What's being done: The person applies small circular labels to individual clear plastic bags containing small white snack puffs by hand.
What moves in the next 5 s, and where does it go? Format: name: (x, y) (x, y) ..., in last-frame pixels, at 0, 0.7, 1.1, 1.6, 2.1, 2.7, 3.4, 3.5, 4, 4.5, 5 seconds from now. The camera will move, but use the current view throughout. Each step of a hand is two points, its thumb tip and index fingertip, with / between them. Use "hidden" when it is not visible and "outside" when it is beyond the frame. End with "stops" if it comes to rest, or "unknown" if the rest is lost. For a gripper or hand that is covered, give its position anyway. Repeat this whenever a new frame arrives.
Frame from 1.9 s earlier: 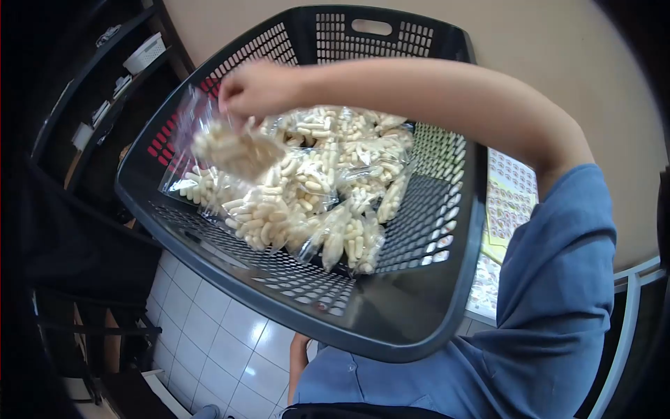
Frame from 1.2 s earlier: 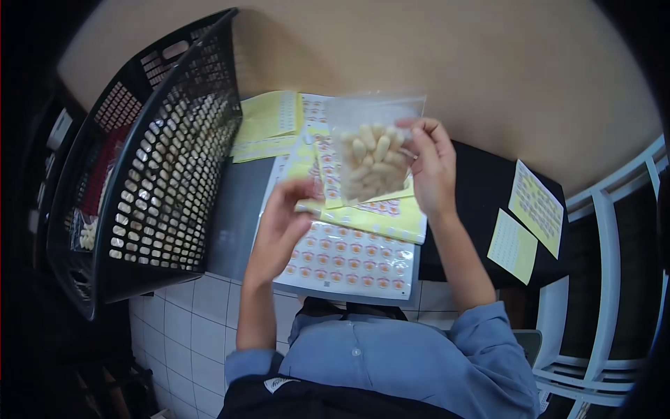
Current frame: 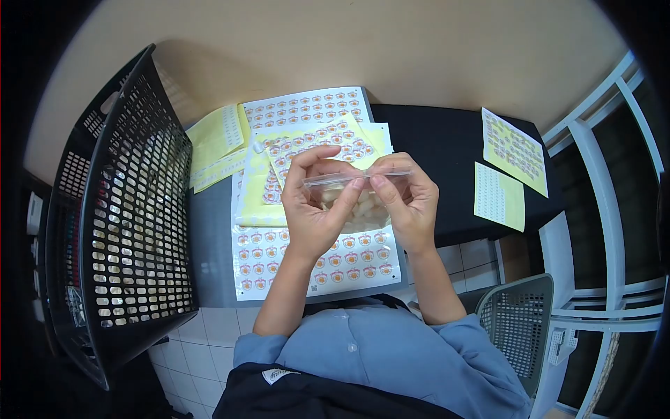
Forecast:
clear bag of white snack puffs: (356, 201) (353, 186) (355, 179) (358, 165) (353, 166) (358, 170) (350, 177) (348, 179) (346, 170) (368, 175) (377, 197)
left hand: (360, 184)/(336, 149) (353, 165)/(329, 140) (358, 159)/(330, 134) (335, 147)/(330, 139) (342, 148)/(338, 148) (356, 157)/(351, 149) (347, 163)/(339, 146) (352, 166)/(339, 135) (349, 160)/(321, 114) (370, 164)/(342, 119) (357, 197)/(356, 190)
right hand: (372, 181)/(375, 175) (366, 166)/(367, 161) (371, 159)/(371, 154) (379, 150)/(379, 146) (367, 153)/(371, 146) (370, 151)/(375, 151) (373, 161)/(378, 158) (369, 162)/(374, 161) (373, 158)/(376, 153) (394, 160)/(395, 159) (406, 201)/(411, 202)

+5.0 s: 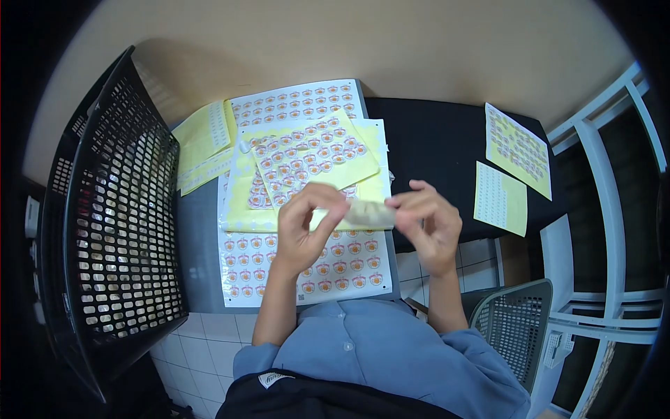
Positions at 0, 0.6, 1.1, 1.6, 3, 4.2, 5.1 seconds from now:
clear bag of white snack puffs: (362, 214) (221, 235) (253, 224) (263, 227) (323, 210) (337, 208) (379, 189)
round pink and orange sticker: hidden hidden (298, 185) (311, 174) (335, 211) (334, 227) (375, 201)
left hand: (340, 213)/(338, 205) (231, 188)/(231, 197) (261, 191)/(265, 196) (264, 190)/(273, 192) (325, 225)/(319, 192) (330, 215)/(334, 203) (387, 205)/(368, 181)
right hand: (394, 219)/(400, 220) (321, 187)/(313, 179) (311, 186)/(313, 184) (318, 180)/(314, 170) (339, 202)/(337, 195) (345, 224)/(403, 180) (482, 208)/(509, 197)

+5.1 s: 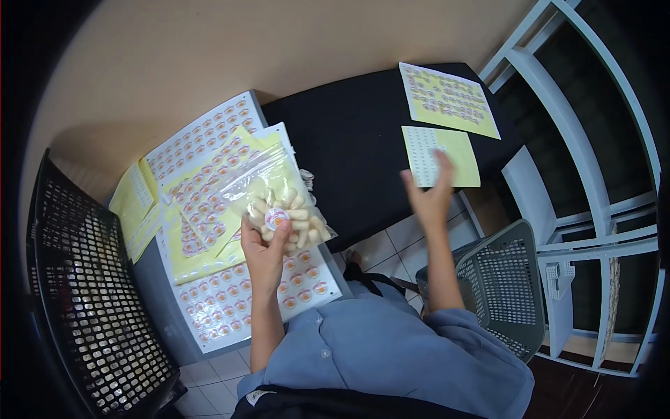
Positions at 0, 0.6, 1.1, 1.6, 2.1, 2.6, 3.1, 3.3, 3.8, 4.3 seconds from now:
clear bag of white snack puffs: (276, 205) (235, 217) (239, 221) (257, 216) (258, 222) (269, 218) (288, 208) (293, 209) (299, 211) (307, 206)
yellow sheet of small white labels: (441, 156) (435, 154) (391, 167) (378, 173) stops
round pink and orange sticker: (276, 219) (237, 226) (241, 231) (255, 227) (256, 232) (271, 227) (290, 226) (289, 230) hidden hidden
tiny white label: hidden hidden hidden hidden hidden (379, 156) (271, 197) (267, 202) (265, 208) hidden
left hand: (287, 219)/(265, 200) (241, 226)/(229, 215) (243, 232)/(233, 219) (252, 228)/(242, 213) (255, 232)/(245, 216) (262, 230)/(254, 214) (287, 229)/(266, 205) (292, 232)/(258, 203) (302, 238)/(267, 205) (312, 233)/(278, 199)
right hand: (409, 178)/(437, 157) (458, 175)/(461, 170) (428, 181)/(439, 166) (380, 168)/(388, 152) (381, 166)/(382, 156) (382, 156)/(384, 155) (274, 204)/(276, 198) (272, 206)/(275, 201) (271, 210)/(278, 206) (285, 202)/(302, 175)

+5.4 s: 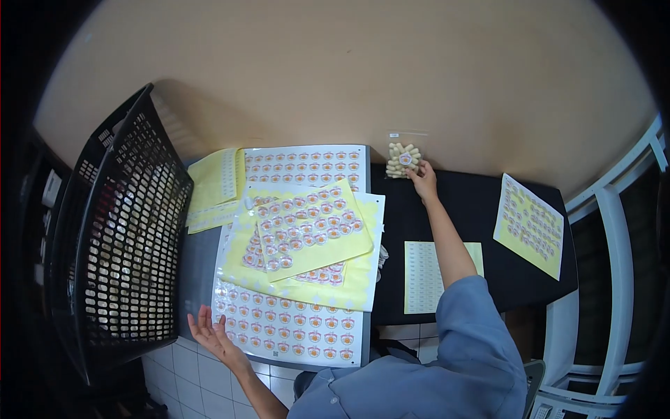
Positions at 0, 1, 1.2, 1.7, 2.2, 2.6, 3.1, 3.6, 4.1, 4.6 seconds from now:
clear bag of white snack puffs: hidden hidden hidden (104, 309) (32, 210) (193, 248) (278, 293) (269, 311) (266, 322) (286, 324)
right hand: (404, 170)/(412, 161) (63, 227)/(56, 222) (78, 270)/(73, 264) (95, 302)/(86, 280) unknown

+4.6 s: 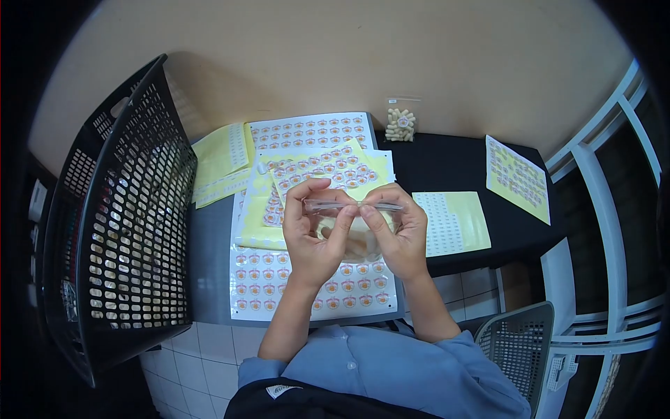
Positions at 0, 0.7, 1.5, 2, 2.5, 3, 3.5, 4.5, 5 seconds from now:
clear bag of white snack puffs: (354, 231) (373, 231) (323, 226) (321, 234) (369, 240) (310, 223) (222, 245) (269, 202) (272, 204)
left hand: (353, 209)/(327, 180) (365, 212)/(332, 183) (289, 212)/(288, 207) (314, 217)/(311, 213) (352, 214)/(356, 212) (299, 235)/(302, 220) (216, 242)/(231, 229) (260, 199)/(271, 196) (261, 199)/(274, 196)
right hand: (364, 210)/(369, 206) (396, 206)/(395, 205) (357, 208)/(360, 203) (328, 219)/(332, 217) (383, 226)/(387, 228) (337, 205)/(348, 189) (316, 207)/(318, 201) (315, 215)/(314, 212) (318, 214)/(318, 213)

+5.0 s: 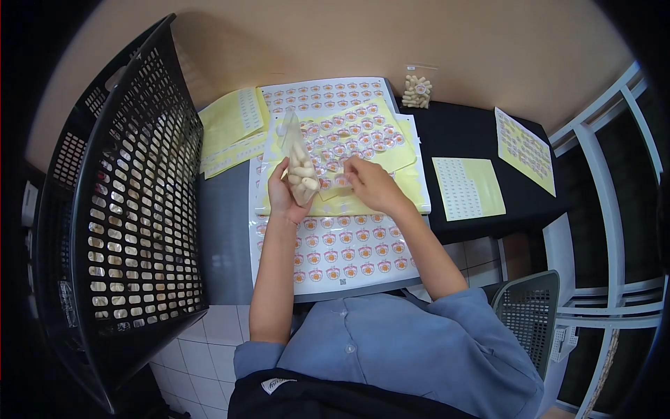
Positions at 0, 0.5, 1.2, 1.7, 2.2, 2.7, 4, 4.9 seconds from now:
clear bag of white snack puffs: (299, 166) (346, 166) (356, 169) (366, 164) (388, 164) (400, 164) (456, 175) (449, 168)
round pink and orange sticker: (342, 180) (367, 171) (369, 177) (373, 176) (392, 178) (405, 175) (457, 184) (454, 176)
left hand: (286, 160)/(302, 157) (345, 180)/(332, 159) (374, 192)/(347, 158) (372, 185)/(352, 157) (390, 185)/(373, 156) (399, 167)/(389, 160) (456, 173)/(447, 168) (460, 181)/(440, 163)
right hand: (351, 175)/(349, 174) (383, 166)/(385, 161) (384, 174)/(386, 170) (382, 178)/(394, 165) (398, 163)/(422, 142) (413, 183)/(442, 140) (477, 186)/(479, 177) (484, 176)/(483, 176)

